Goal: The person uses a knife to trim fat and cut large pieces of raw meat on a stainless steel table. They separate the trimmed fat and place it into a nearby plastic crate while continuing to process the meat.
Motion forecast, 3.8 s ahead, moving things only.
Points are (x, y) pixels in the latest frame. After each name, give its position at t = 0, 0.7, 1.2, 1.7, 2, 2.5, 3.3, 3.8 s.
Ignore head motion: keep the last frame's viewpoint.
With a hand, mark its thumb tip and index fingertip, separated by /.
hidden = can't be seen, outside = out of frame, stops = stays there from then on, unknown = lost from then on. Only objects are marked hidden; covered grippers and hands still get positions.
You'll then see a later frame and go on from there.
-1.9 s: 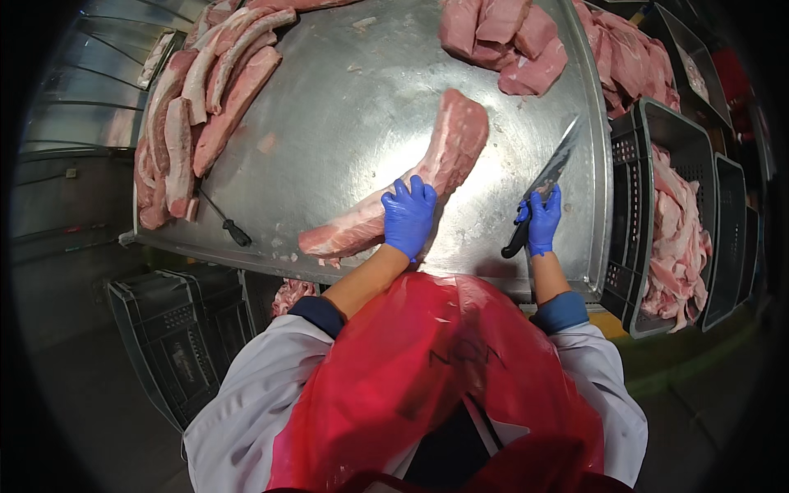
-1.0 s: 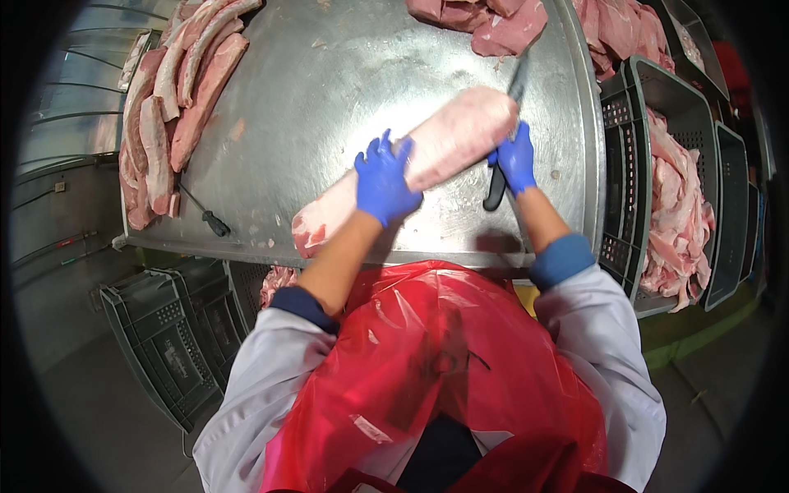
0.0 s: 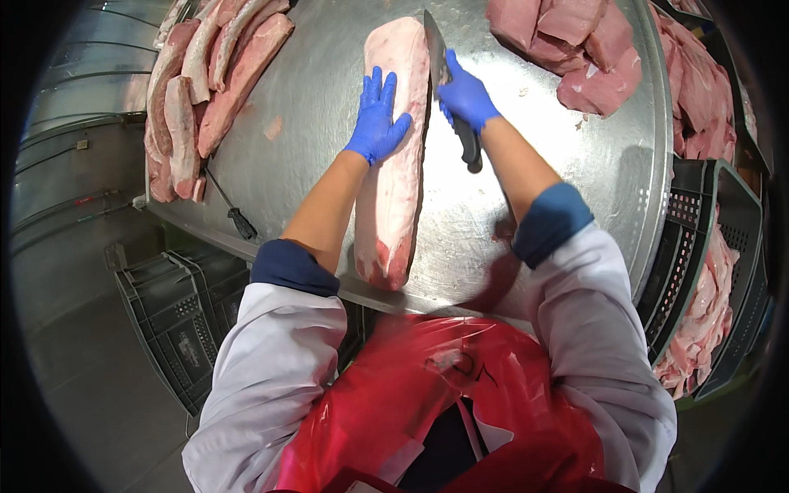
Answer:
large black-handled knife: (446, 89) (447, 100) (437, 170) (427, 272) (536, 331) (582, 302) (418, 229) (349, 218)
long pork loin: (393, 154) (393, 154) (393, 154) (393, 154) (385, 147) (394, 172) (378, 173) (378, 173)
long ragged meat strip: hidden hidden hidden hidden hidden (442, 136) (365, 140) (293, 159)
right hand: (442, 81)/(449, 46) (438, 102)/(440, 64) (430, 159)/(438, 115) (434, 285)/(439, 239) (525, 354)/(550, 316) (567, 328)/(601, 293) (409, 227)/(396, 185) (350, 225)/(338, 187)

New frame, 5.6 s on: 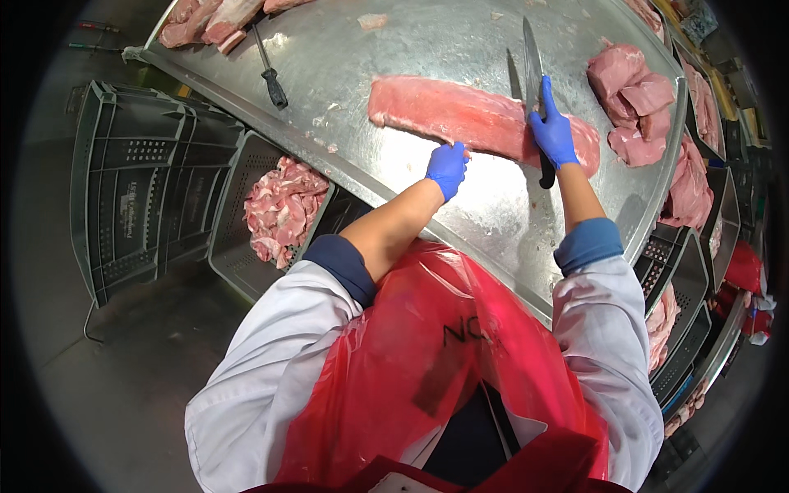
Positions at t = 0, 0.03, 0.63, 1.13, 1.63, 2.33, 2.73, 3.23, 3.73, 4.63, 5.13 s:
large black-handled knife: (538, 105) (539, 108) (458, 149) (492, 201) (467, 164) (459, 160) (470, 175) (431, 106) (482, 183) (541, 320) (573, 295)
long pork loin: (483, 122) (485, 122) (490, 137) (490, 137) (490, 137) (490, 137) (490, 137) (490, 137) (490, 137) (506, 123) (517, 154)
thin meat trimming: hidden hidden (456, 160) (447, 154) (468, 165) (463, 115) (442, 144) (417, 149) (352, 143) hidden hidden
left hand: (463, 146)/(468, 156) (464, 147)/(468, 157) (451, 155)/(453, 165) (428, 159)/(428, 167) (454, 158)/(456, 175) (473, 99)/(471, 116) (337, 112)/(345, 114) (407, 136)/(402, 134) (345, 125)/(347, 122) (472, 113)/(462, 91) (476, 196)/(477, 188)
right hand: (532, 111)/(545, 77) (534, 115)/(548, 81) (490, 176)/(463, 146) (511, 222)/(493, 185) (487, 199)/(476, 166) (457, 185)/(456, 173) (487, 205)/(477, 165) (451, 138)/(434, 97) (513, 212)/(491, 175) (519, 330)/(557, 322) (558, 309)/(590, 291)

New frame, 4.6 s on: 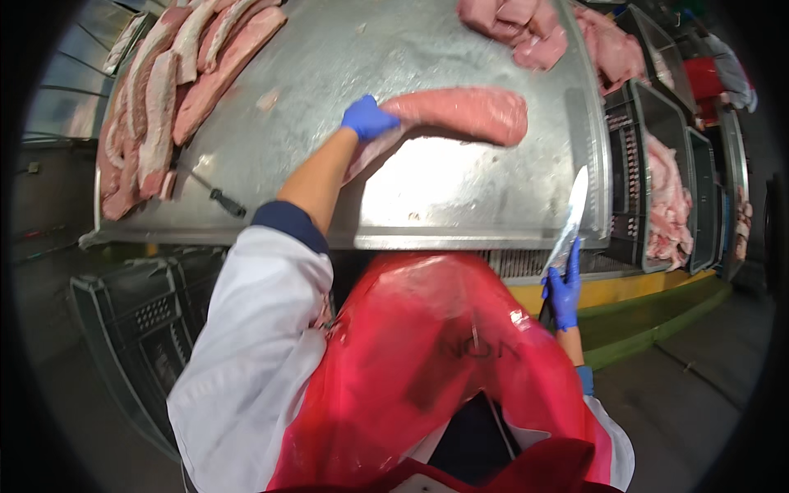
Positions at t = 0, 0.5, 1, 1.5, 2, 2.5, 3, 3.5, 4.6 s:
large black-handled knife: (563, 246) (576, 209) (591, 200) (586, 203) (582, 179) (534, 134) (537, 160) (501, 130) (475, 121)
long pork loin: (425, 111) (432, 131) (434, 121) (435, 135) (423, 152) (425, 139) stops
long pale fat strip: hidden hidden hidden hidden hidden hidden (507, 96) (505, 91) (449, 135)
left hand: (395, 122)/(376, 109) (442, 185)/(439, 178) (487, 115)/(483, 89) (516, 123)/(506, 105) (523, 124)/(520, 119) (520, 111)/(514, 109) (506, 91)/(499, 90) (504, 80)/(500, 82) (441, 141)/(434, 127)
right hand: (551, 268)/(577, 239) (571, 228)/(588, 195) (585, 215)/(602, 187) (582, 219)/(597, 193) (578, 200)/(589, 171) (537, 150)/(540, 118) (535, 161)/(529, 127) (511, 143)/(497, 111) (485, 138)/(475, 100)

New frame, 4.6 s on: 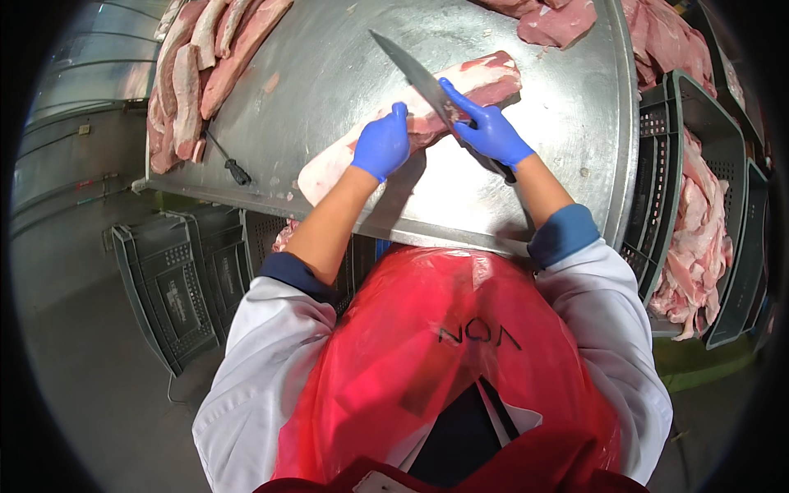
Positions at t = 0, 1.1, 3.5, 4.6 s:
large black-handled knife: (446, 108) (405, 128) (550, 206) (501, 140)
long pork loin: (409, 126) (409, 126) (409, 126) (399, 111)
long pale fat strip: (420, 123) (376, 118) hidden hidden
left hand: (410, 130)/(405, 115) (429, 75)/(407, 63) unknown
right hand: (458, 129)/(447, 85) (421, 168)/(418, 134) (542, 233)/(567, 191) (490, 147)/(523, 119)

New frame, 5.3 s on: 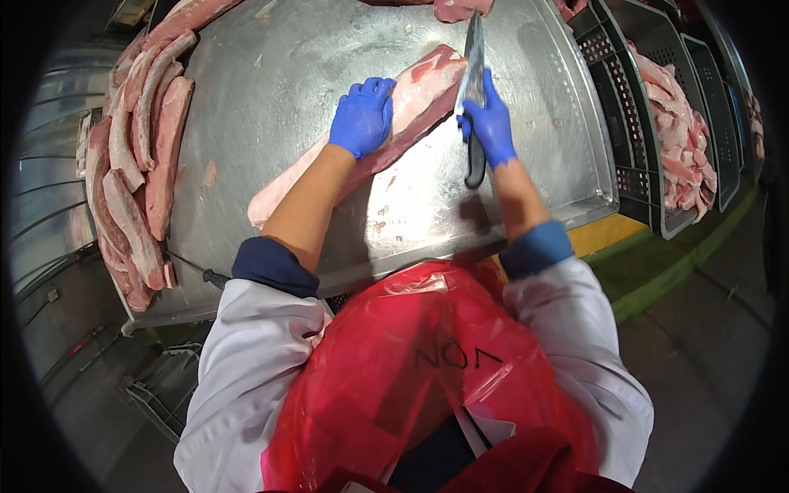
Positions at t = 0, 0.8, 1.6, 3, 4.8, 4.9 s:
large black-handled knife: (471, 99) (476, 202) (462, 125) (437, 173) (311, 230) (287, 205)
long pink fat strip: hidden hidden (419, 71) (370, 88) hidden (156, 291)
left hand: (387, 103)/(390, 86) (388, 97)/(381, 85) (421, 69)/(413, 82) (351, 36)/(354, 39) unknown
right hand: (464, 112)/(484, 81) (484, 222)/(494, 178) (465, 134)/(457, 91) (437, 174)/(418, 135) (323, 240)/(301, 207) (289, 208)/(270, 174)

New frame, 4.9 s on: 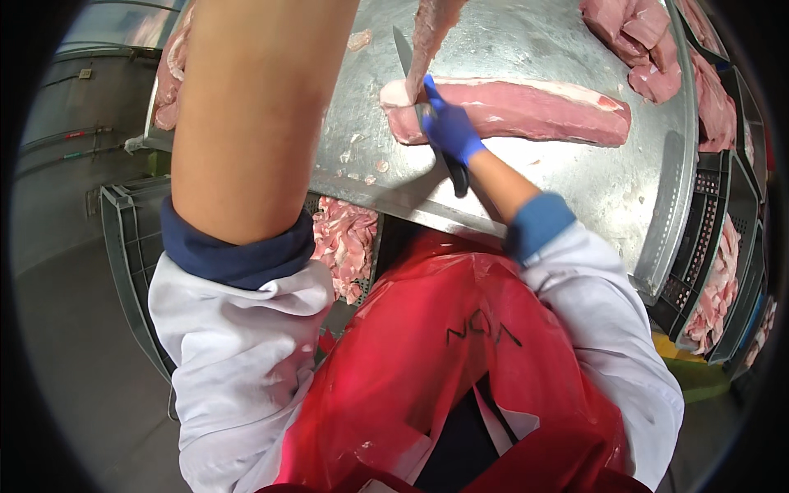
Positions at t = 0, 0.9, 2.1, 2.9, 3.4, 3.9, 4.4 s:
large black-handled knife: (427, 115) (444, 168) (587, 178) (457, 112) (524, 153) (542, 111) (465, 142)
long pork loin: (507, 111) (507, 111) (507, 111) (491, 106) (499, 107) stops
right hand: (428, 118)/(430, 79) (450, 182)/(436, 131) (589, 197)/(600, 158) (495, 109)/(450, 103) (548, 162)/(515, 136) (559, 144)/(549, 103) (491, 158)/(460, 131)

